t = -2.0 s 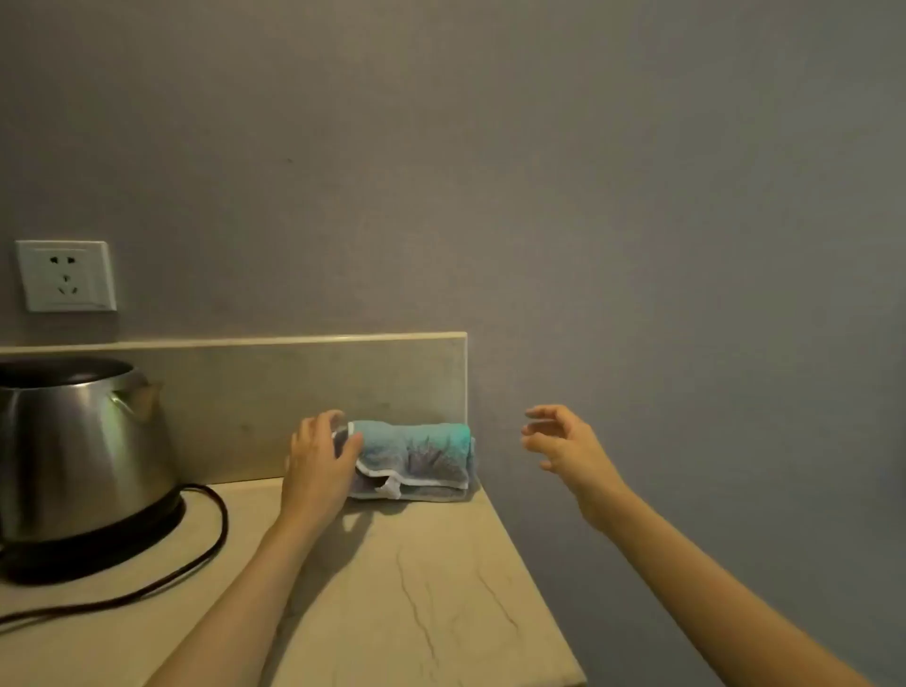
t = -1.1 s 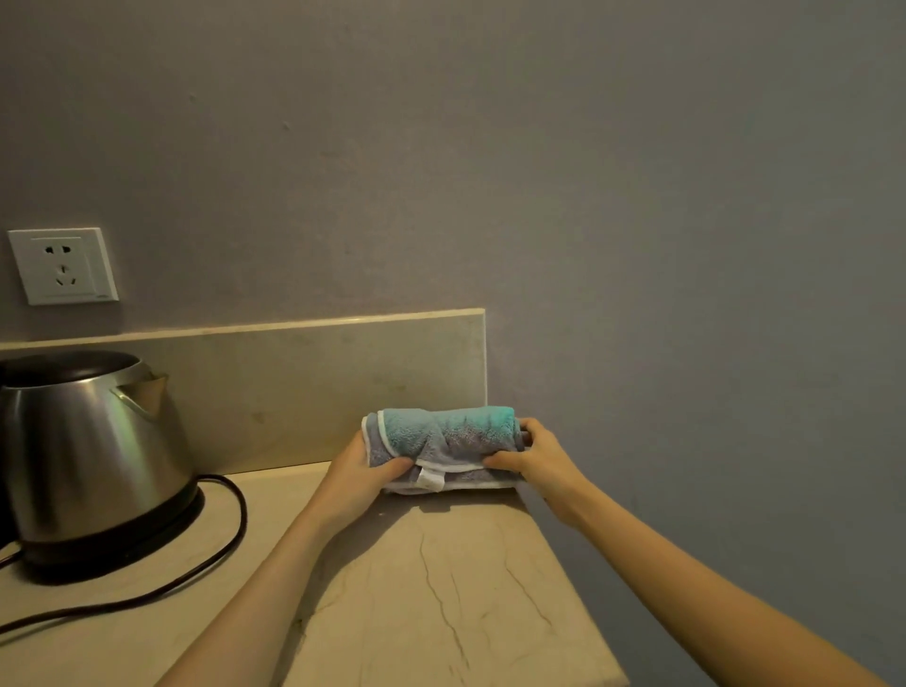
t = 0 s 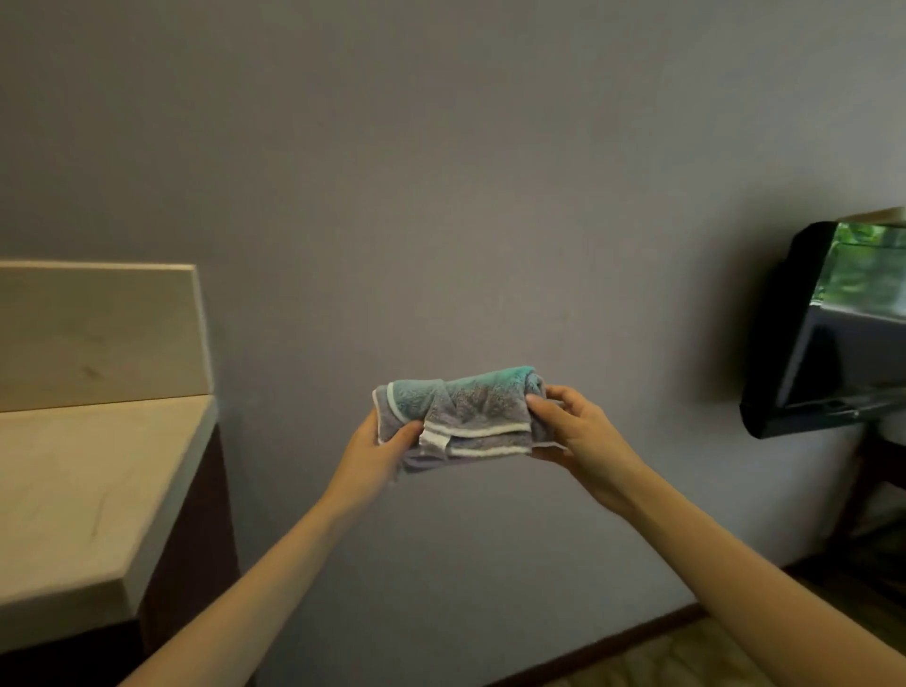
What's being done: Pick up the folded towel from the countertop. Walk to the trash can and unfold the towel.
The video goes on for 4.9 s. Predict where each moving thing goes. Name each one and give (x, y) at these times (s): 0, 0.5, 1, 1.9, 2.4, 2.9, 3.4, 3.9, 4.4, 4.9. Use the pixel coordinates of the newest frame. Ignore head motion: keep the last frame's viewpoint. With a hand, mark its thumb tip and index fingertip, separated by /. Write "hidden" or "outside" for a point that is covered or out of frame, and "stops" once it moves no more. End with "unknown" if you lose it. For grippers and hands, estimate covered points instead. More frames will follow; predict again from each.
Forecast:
gray and teal towel: (462, 418) (577, 519) (601, 600) outside outside outside outside outside outside outside
left hand: (417, 423)/(420, 401) (543, 519)/(540, 499) (571, 588)/(571, 578) outside outside outside outside outside outside outside
right hand: (527, 398)/(521, 397) (644, 531)/(633, 505) (644, 611)/(646, 607) outside outside outside outside outside outside outside

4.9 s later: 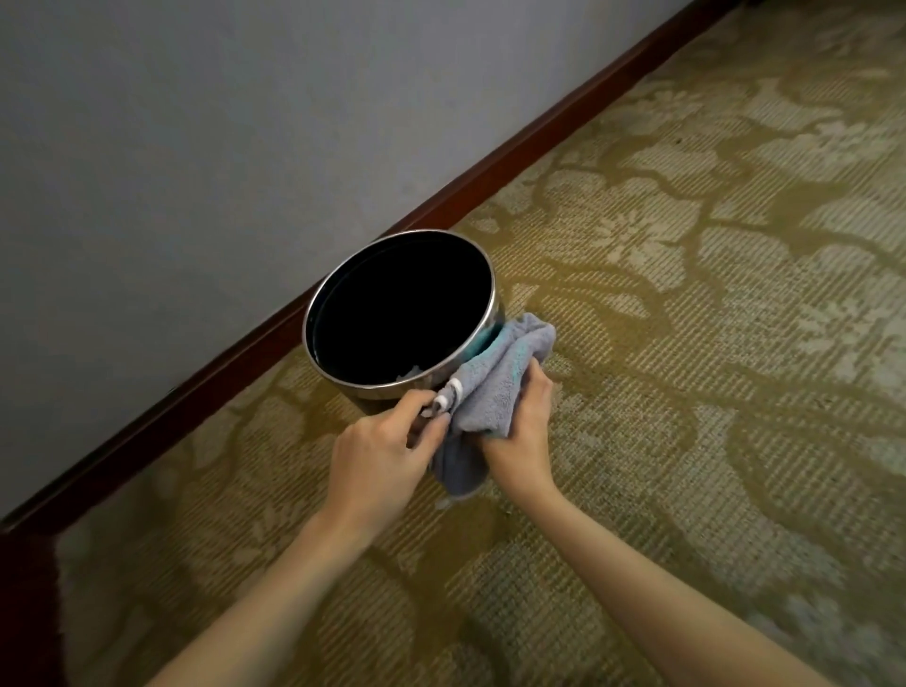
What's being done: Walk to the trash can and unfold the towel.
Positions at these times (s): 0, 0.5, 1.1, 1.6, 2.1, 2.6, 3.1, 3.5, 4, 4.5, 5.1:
gray and teal towel: (488, 394) (510, 405) (626, 460) (624, 458) (631, 454) (622, 457) (632, 477) (629, 394) (631, 388) (634, 387) (590, 406)
black trash can with silver rim: (403, 329) (403, 329) (403, 329) (403, 329) (403, 329) (403, 329) (403, 329) (403, 329) (403, 329) (403, 329) (417, 344)
left hand: (446, 416)/(440, 400) (427, 403)/(432, 380) (481, 446)/(493, 435) (536, 488)/(543, 461) (573, 465)/(591, 445) (593, 435)/(574, 445) (556, 446)/(572, 414) (558, 417)/(562, 419) (563, 441)/(585, 417) (590, 456)/(600, 428) (462, 356)/(460, 354)
right hand: (465, 406)/(517, 352) (527, 408)/(519, 371) (619, 455)/(606, 423) (636, 540)/(619, 467) (629, 494)/(627, 450) (637, 471)/(631, 420) (625, 473)/(623, 449) (620, 407)/(612, 384) (616, 399)/(599, 386) (623, 384)/(604, 380) (588, 394)/(584, 386)

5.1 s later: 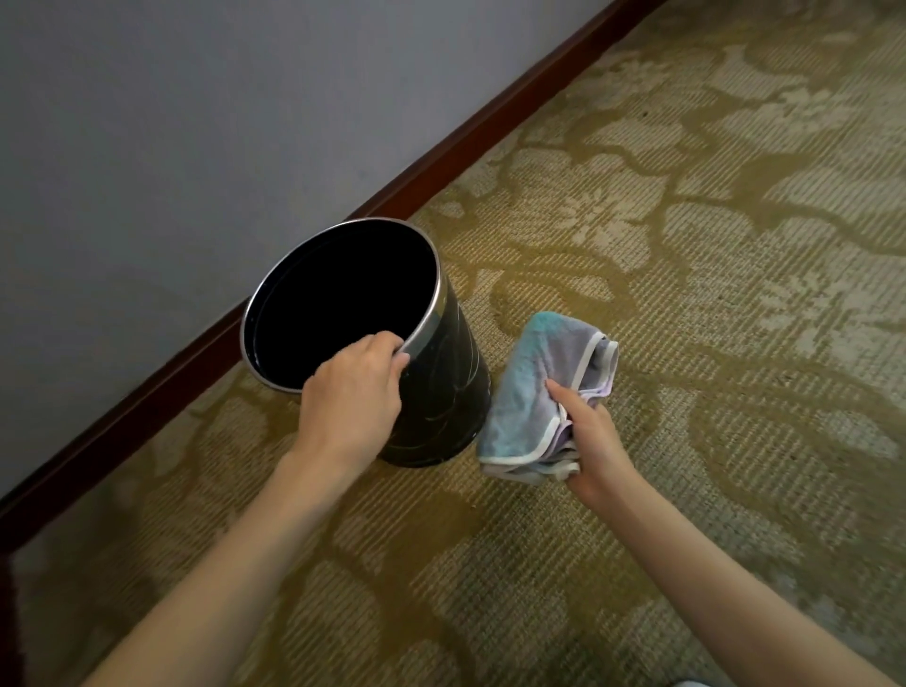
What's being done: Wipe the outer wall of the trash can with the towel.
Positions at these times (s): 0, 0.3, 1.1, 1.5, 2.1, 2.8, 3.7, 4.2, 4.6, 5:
gray and teal towel: (546, 397) (541, 371) (495, 262) (433, 294) (314, 277) (430, 333) (415, 274) (374, 243) (493, 316) (384, 241)
black trash can with silver rim: (368, 340) (374, 341) (372, 368) (339, 396) (354, 390) (340, 378) (380, 355) (392, 353) (376, 351) (391, 351)
left hand: (402, 353)/(402, 350) (412, 317)/(406, 320) (287, 279)/(292, 284) (169, 336)/(164, 340) (222, 305)/(189, 328) (184, 332)/(219, 343) (250, 294)/(272, 293) (264, 288)/(287, 284) (233, 284)/(256, 284) (277, 274)/(303, 286)
right hand: (543, 385)/(541, 375) (536, 361)/(538, 346) (481, 262)/(483, 205) (444, 307)/(424, 266) (336, 283)/(294, 234) (438, 333)/(424, 307) (434, 270)/(398, 235) (395, 232)/(355, 199) (500, 309)/(478, 290) (416, 240)/(367, 198)

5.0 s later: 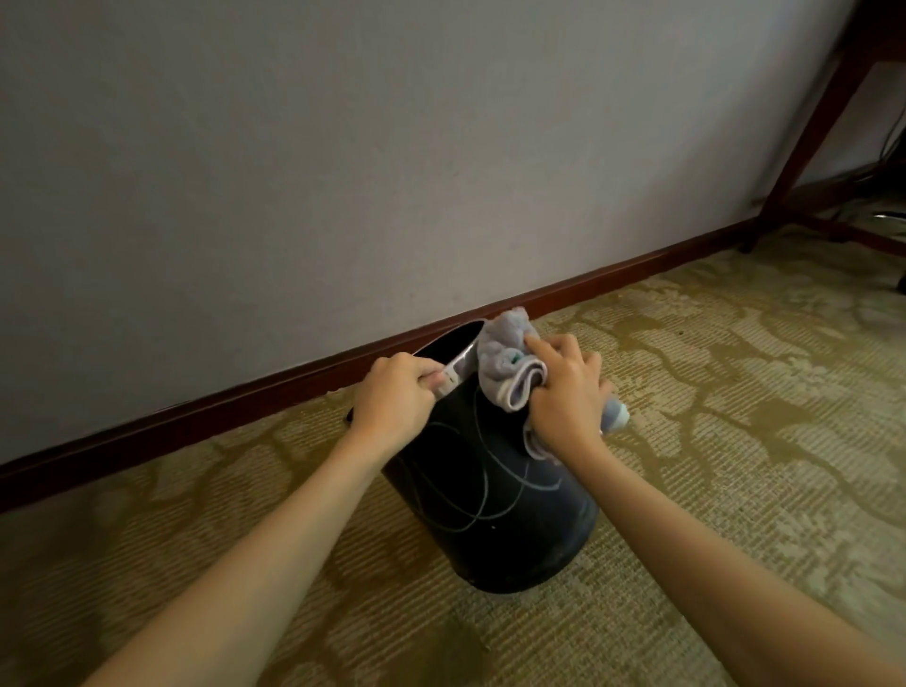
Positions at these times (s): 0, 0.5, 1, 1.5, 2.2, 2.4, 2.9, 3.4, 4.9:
gray and teal towel: (524, 374) (576, 457) (554, 378) (572, 440) (568, 458) (560, 456) (521, 398) (582, 465) (506, 422)
black trash can with silver rim: (481, 460) (466, 450) (496, 455) (472, 449) (460, 443) (442, 444) (477, 451) (451, 445) (470, 449)
left hand: (436, 369)/(455, 386) (397, 355)/(411, 378) (484, 364)/(478, 393) (425, 354)/(432, 377) (401, 349)/(413, 361) (371, 363)/(386, 380) (440, 354)/(444, 376) (390, 357)/(405, 372) (430, 361)/(426, 381)
right hand: (552, 383)/(522, 339) (594, 464)/(576, 427) (579, 410)/(571, 349) (584, 451)/(574, 412) (588, 481)/(563, 437) (579, 471)/(553, 433) (542, 410)/(519, 374) (605, 482)/(577, 443) (521, 423)/(493, 390)

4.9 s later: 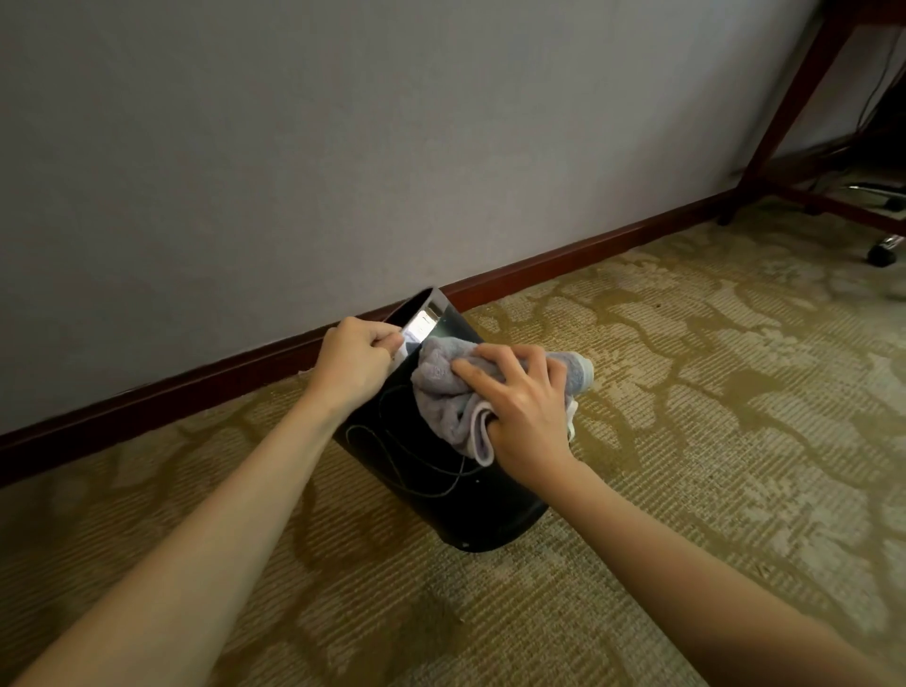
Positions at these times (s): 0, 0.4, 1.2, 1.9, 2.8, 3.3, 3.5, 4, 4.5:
gray and teal towel: (474, 397) (546, 461) (556, 483) (555, 471) (565, 485) (580, 493) (570, 487) (563, 465) (488, 347)
black trash can with silver rim: (439, 425) (426, 419) (439, 417) (435, 409) (421, 440) (438, 444) (431, 441) (429, 435) (443, 438)
left hand: (395, 335)/(392, 356) (374, 325)/(374, 349) (414, 321)/(425, 331) (346, 377)/(367, 377) (361, 349)/(379, 345) (354, 376)/(384, 367) (356, 368)/(379, 353) (344, 359)/(373, 355) (357, 359)/(385, 348)
right hand: (490, 397)/(460, 363) (562, 471)/(536, 436) (555, 508)/(531, 472) (564, 489)/(542, 455) (577, 495)/(556, 464) (603, 496)/(576, 466) (598, 495)/(568, 461) (576, 462)/(554, 435) (507, 357)/(489, 325)

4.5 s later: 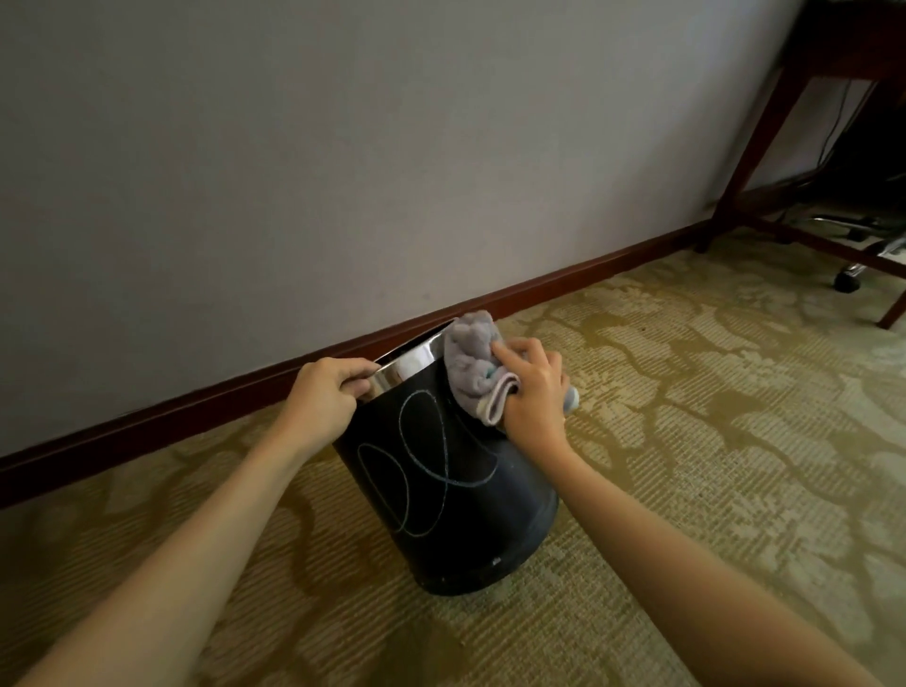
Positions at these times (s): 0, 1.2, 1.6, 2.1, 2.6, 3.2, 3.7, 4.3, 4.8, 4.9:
gray and teal towel: (488, 370) (572, 486) (529, 377) (556, 457) (504, 452) (498, 415) (556, 484) (532, 421) (550, 472) (533, 431)
black trash can with silver rim: (446, 458) (453, 457) (462, 458) (446, 452) (423, 446) (445, 448) (446, 439) (465, 444) (460, 444) (471, 448)
left hand: (363, 381)/(390, 370) (385, 378)/(404, 361) (404, 381)/(425, 362) (380, 370)/(403, 358) (349, 371)/(368, 357) (380, 374)/(404, 361) (404, 360)/(417, 343) (444, 364)/(465, 352) (439, 370)/(462, 359) (454, 374)/(479, 377)
right hand: (507, 378)/(489, 349) (576, 459)/(574, 468) (545, 382)/(533, 339) (569, 463)/(546, 434) (515, 462)/(490, 432) (491, 412)/(472, 392) (551, 487)/(518, 463) (530, 415)/(506, 386) (553, 461)/(514, 449) (536, 421)/(501, 403)

